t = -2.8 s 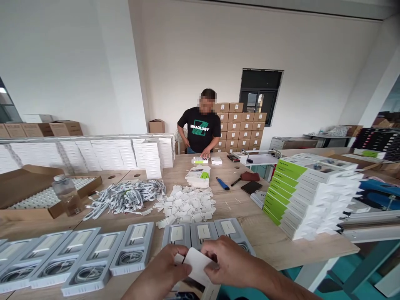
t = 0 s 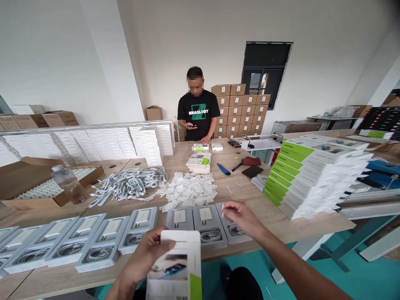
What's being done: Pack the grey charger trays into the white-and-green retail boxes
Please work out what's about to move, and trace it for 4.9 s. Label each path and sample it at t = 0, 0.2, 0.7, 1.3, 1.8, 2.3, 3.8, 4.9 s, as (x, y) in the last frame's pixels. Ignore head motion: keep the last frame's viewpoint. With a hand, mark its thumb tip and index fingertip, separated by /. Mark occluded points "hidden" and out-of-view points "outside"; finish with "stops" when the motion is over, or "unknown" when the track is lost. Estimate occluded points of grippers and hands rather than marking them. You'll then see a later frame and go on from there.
white-and-green retail box: (176, 268) (178, 258) (192, 231) (189, 219) (189, 220) (191, 215) (195, 209) (195, 216)
small white hang tab: hidden hidden hidden hidden (200, 191) (192, 193) (194, 196) (197, 199)
left hand: (176, 243)/(173, 244) (165, 231)/(164, 230) (183, 202)/(184, 200) (190, 197)/(195, 190) (190, 191)/(197, 199) (189, 189)/(196, 194) (193, 197)/(197, 202) (193, 199)/(192, 205)
right hand: (226, 213)/(224, 215) (245, 205)/(244, 210) (252, 192)/(253, 196) (216, 194)/(218, 194) (201, 191)/(201, 193) (192, 195)/(194, 200) (197, 193)/(194, 197) (203, 192)/(199, 195)

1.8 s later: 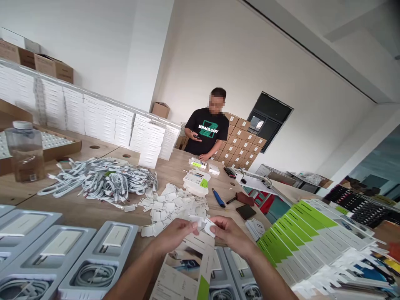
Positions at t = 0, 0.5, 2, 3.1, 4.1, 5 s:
white-and-green retail box: (186, 268) (189, 259) (197, 253) (194, 262) stops
small white hang tab: (208, 227) (195, 225) (198, 231) (200, 236) (206, 229) (206, 235)
left hand: (198, 224)/(199, 235) (195, 219)/(198, 227) (198, 232)/(200, 241) (195, 235)/(192, 242) (200, 232)/(199, 233) (197, 234)/(200, 232)
right hand: (211, 229)/(207, 230) (194, 228)/(194, 234) (202, 227)/(198, 231) (207, 227)/(202, 230) (212, 225)/(209, 226) (215, 242)/(207, 239)

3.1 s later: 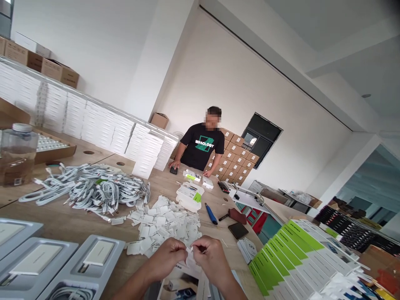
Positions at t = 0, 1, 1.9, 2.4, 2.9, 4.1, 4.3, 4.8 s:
white-and-green retail box: (182, 285) (187, 283) (185, 283) (188, 281) (189, 282) (185, 270) (185, 273) (198, 265)
small white hang tab: (190, 255) (197, 247) (197, 254) (197, 258) (198, 256) hidden hidden hidden
left hand: (186, 254)/(182, 262) (190, 251)/(189, 252) (187, 252)/(190, 250) (193, 260)/(192, 252) (195, 254)/(195, 253) (185, 242)/(193, 252) (184, 246)/(201, 263) (194, 248)/(199, 247)
right hand: (198, 245)/(192, 248) (203, 243)/(200, 244) (205, 262)/(198, 259) (204, 259)/(204, 237) (204, 255)/(204, 242) (211, 248)/(212, 239) (202, 257)/(206, 257) (210, 259)/(201, 262)

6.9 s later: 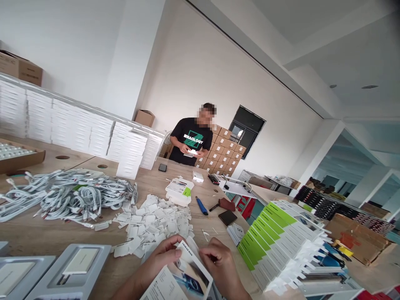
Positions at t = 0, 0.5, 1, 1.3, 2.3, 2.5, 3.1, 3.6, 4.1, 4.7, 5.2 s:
white-and-green retail box: (180, 275) (184, 278) (184, 280) (183, 274) (189, 282) (180, 252) (182, 250) (193, 263) (195, 263) (127, 268) (118, 254)
left hand: (183, 250)/(186, 251) (185, 257)/(189, 252) (185, 254)/(189, 246) (181, 246)/(184, 241) (186, 252)/(187, 245) (169, 224)/(165, 219) (172, 229)/(172, 224) (178, 233)/(179, 232) (178, 233)/(180, 229) (115, 257)/(113, 247) (100, 259)/(107, 246)
right hand: (201, 251)/(200, 258) (202, 254)/(202, 259) (203, 257)/(203, 267) (207, 260)/(197, 251) (214, 247)/(208, 254) (235, 244)/(232, 250) (235, 258)/(233, 262) (227, 263)/(229, 255) (229, 262)/(229, 256) (235, 261)/(233, 250) (238, 290)/(221, 252)

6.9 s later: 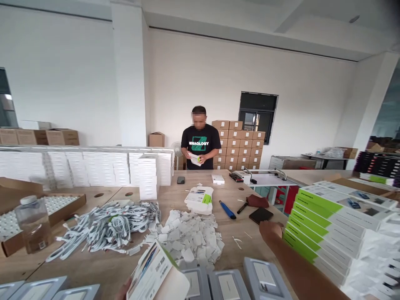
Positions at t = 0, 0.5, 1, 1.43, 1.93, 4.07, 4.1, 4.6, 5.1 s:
white-and-green retail box: hidden hidden (158, 290) (169, 281) (173, 293) outside outside outside outside
grey charger tray: (229, 287) (229, 287) (229, 287) (229, 287) (229, 287) (229, 287) (229, 287) outside (242, 244)
small white leaflet: hidden hidden hidden (226, 250) (251, 272) hidden hidden hidden hidden

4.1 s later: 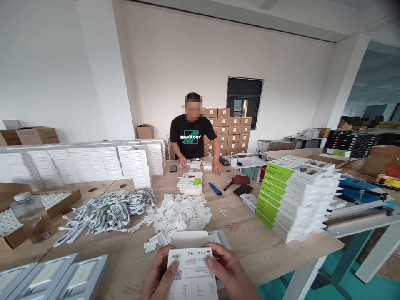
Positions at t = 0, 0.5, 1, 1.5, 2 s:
white-and-green retail box: (192, 272) (185, 275) (178, 279) (171, 283) outside
grey charger tray: (220, 240) (223, 248) (224, 211) stops
right hand: (207, 259)/(201, 248) (232, 270)/(225, 247) (227, 224)/(225, 213) (190, 269)/(182, 256) (195, 270)/(190, 274)

